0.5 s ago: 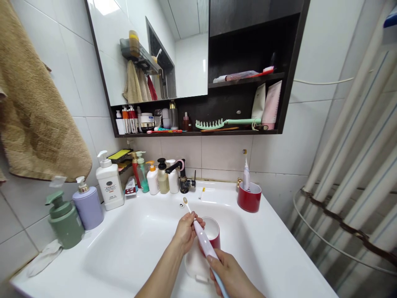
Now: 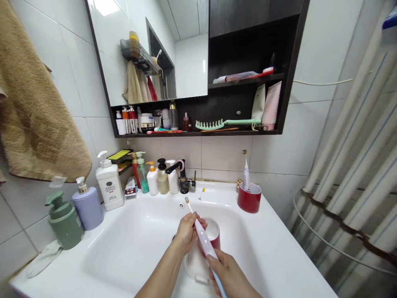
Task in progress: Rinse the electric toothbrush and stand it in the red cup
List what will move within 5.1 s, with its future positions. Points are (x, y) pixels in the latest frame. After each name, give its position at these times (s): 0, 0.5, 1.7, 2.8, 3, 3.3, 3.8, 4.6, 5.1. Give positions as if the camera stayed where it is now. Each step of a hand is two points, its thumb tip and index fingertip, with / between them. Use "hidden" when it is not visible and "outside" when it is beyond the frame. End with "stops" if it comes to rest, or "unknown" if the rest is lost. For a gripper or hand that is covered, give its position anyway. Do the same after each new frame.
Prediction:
pink-blue electric toothbrush handle: (208, 248) (215, 252) (227, 183) (224, 175) stops
pink-blue electric toothbrush handle: (246, 178) (246, 178) (246, 178) (246, 178) (246, 178) (246, 178) (249, 178) (229, 229) (220, 236)
red cup with gold ornament: (212, 234) (212, 234) (227, 205) (225, 190) stops
red cup with gold ornament: (249, 197) (249, 197) (249, 197) (249, 197) (249, 197) (249, 197) (251, 197) (213, 247) (212, 233)
white toothbrush head: (189, 206) (200, 210) (227, 160) (222, 154) stops
white toothbrush head: (245, 156) (245, 156) (245, 156) (245, 156) (245, 156) (245, 156) (248, 156) (233, 201) (212, 197)
left hand: (198, 212)/(198, 217) (205, 215)/(206, 221) (226, 204)/(227, 202) (232, 193)/(212, 169) (232, 190)/(227, 175) (207, 177)/(223, 205) (216, 203)/(220, 218) (239, 224)/(233, 216) unknown
right hand: (206, 251)/(208, 263) (210, 238)/(210, 252) (227, 187)/(230, 181) (237, 192)/(248, 171) (240, 189)/(242, 174) (253, 183)/(248, 206) (248, 197)/(250, 195) (217, 252)/(219, 240) (217, 249)/(219, 239)

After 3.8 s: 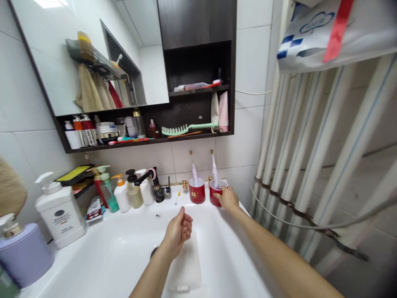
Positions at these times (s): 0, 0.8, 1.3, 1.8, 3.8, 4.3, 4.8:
pink-blue electric toothbrush handle: (215, 176) (203, 231) (195, 240) (186, 252) hidden hidden (186, 258)
red cup with gold ornament: (218, 193) (190, 252) (188, 238) (191, 241) stops
white toothbrush head: (212, 156) (205, 201) (186, 203) (163, 204) hidden hidden (169, 226)
left hand: (185, 207)/(190, 222) (207, 222)/(203, 216) unknown
right hand: (215, 194)/(217, 192) (191, 257)/(193, 243) (192, 253)/(194, 242) (194, 256)/(191, 237) unknown

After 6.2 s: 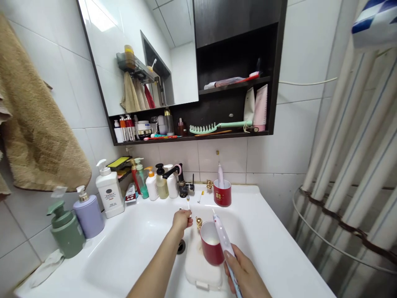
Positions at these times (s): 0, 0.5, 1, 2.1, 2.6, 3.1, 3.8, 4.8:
pink-blue electric toothbrush handle: (226, 246) hidden hidden (210, 255) (211, 254) (212, 256) (211, 255) (218, 222)
red cup with gold ornament: (212, 243) (212, 243) (212, 243) (212, 243) (212, 243) (212, 243) (212, 243) (224, 255)
toothbrush head with yellow bristles: (201, 196) (204, 193) (193, 196) (192, 208) (194, 210) (196, 210) (195, 207) (218, 191)
white toothbrush head: (189, 204) (198, 200) (205, 197) stops
left hand: (191, 211)/(192, 214) (204, 197)/(204, 198) (196, 204)/(195, 206) (197, 215)/(197, 219) (202, 218)/(201, 221) (204, 218)/(203, 222) (203, 216)/(203, 220) (215, 251)/(224, 250)

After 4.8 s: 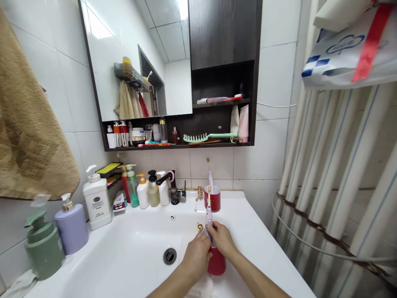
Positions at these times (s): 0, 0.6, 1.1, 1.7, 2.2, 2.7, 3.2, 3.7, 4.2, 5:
pink-blue electric toothbrush handle: (211, 182) (211, 182) (211, 182) (198, 230) (211, 253) (197, 253) (195, 255) (194, 257) (194, 256) (191, 264)
pink-blue electric toothbrush handle: (210, 225) (234, 189) stops
red cup with gold ornament: (213, 199) (213, 199) (214, 202) (205, 259) (202, 244) stops
red cup with gold ornament: (215, 258) (239, 209) (235, 204) stops
white toothbrush head: (208, 165) (208, 165) (208, 165) (194, 199) (193, 201) (178, 215) (177, 216) (176, 218) (176, 218) (169, 217)
toothbrush head with yellow bristles: (209, 196) (234, 168) stops
left hand: (208, 254)/(216, 252) (235, 206)/(240, 207) (214, 205)/(217, 203) (201, 259)/(207, 255) (187, 224)/(192, 225) (185, 223)/(186, 226) (183, 226)/(184, 227) (183, 226)/(183, 227) (182, 226)/(183, 227) (173, 223)/(173, 225)
right hand: (208, 223)/(206, 227) (232, 190)/(232, 189) (236, 186)/(237, 183) (198, 230)/(197, 230) (206, 228)/(202, 241) (194, 253)/(193, 259) (190, 254)/(189, 261) (191, 255)/(188, 261) (191, 256)/(188, 261) (188, 267)/(189, 276)

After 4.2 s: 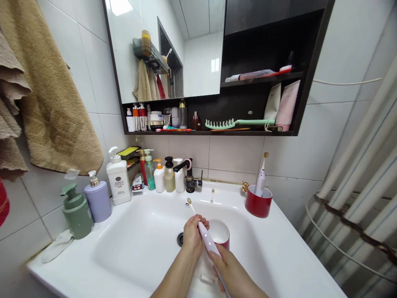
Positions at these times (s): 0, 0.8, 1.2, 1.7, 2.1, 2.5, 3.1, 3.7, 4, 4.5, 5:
pink-blue electric toothbrush handle: (212, 248) (209, 255) (220, 238) (219, 242) (218, 246) (218, 250) (217, 248) (218, 249) stops
white toothbrush head: (192, 207) (185, 204) (203, 194) stops
white toothbrush head: (212, 195) (212, 195) (212, 195) (212, 195) (217, 193) (195, 203) (195, 206) (198, 202) (200, 203) (202, 204) (204, 203)
left hand: (200, 216)/(200, 217) (190, 212)/(190, 213) (204, 201)/(203, 204) (212, 195)/(210, 194) (217, 200)/(216, 199) (200, 205)/(198, 211) (202, 206)/(200, 211) (206, 208)/(206, 213) (208, 208)/(208, 216) (211, 210)/(212, 218) (212, 208)/(213, 217)
right hand: (210, 248)/(206, 252) (206, 258)/(206, 267) (220, 245)/(213, 246) unknown

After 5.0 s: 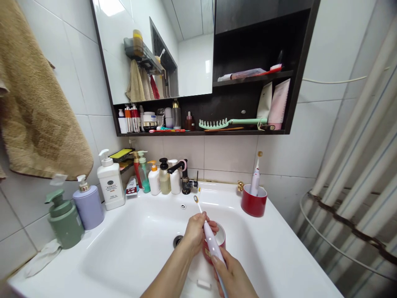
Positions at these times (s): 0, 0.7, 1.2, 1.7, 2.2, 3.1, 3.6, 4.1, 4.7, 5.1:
pink-blue electric toothbrush handle: (215, 250) (220, 242) (211, 221) (216, 181) (228, 175) stops
pink-blue electric toothbrush handle: (255, 183) (255, 183) (255, 183) (255, 183) (255, 183) (255, 183) (258, 182) (258, 209) (200, 212) (204, 226)
red cup with gold ornament: (216, 239) (216, 239) (215, 250) (224, 198) (232, 192) (228, 194) stops
red cup with gold ornament: (254, 200) (254, 200) (254, 200) (254, 200) (254, 200) (253, 201) (252, 202) (254, 229) (212, 241) (208, 241)
toothbrush head with yellow bristles: (259, 159) (259, 159) (259, 159) (259, 159) (259, 159) (259, 159) (259, 160) (260, 172) (187, 171) (179, 182)
white toothbrush head: (198, 204) (213, 186) (209, 186) (211, 158) (226, 155) (231, 155) stops
left hand: (206, 210)/(208, 219) (203, 210)/(205, 213) (210, 252)/(215, 249) (220, 200)/(222, 199) (228, 194)/(231, 191) (209, 171)/(228, 193) (217, 207)/(227, 234) (230, 218)/(230, 218) (199, 199)/(196, 191) (196, 205)/(192, 202)
right hand: (211, 250)/(209, 256) (215, 226)/(213, 234) (209, 219)/(208, 224) (230, 196)/(230, 190) (236, 196)/(238, 189) (269, 181)/(258, 200) (246, 192)/(250, 195) (256, 231)/(254, 229) (214, 245)/(215, 249) (225, 245)/(217, 232)

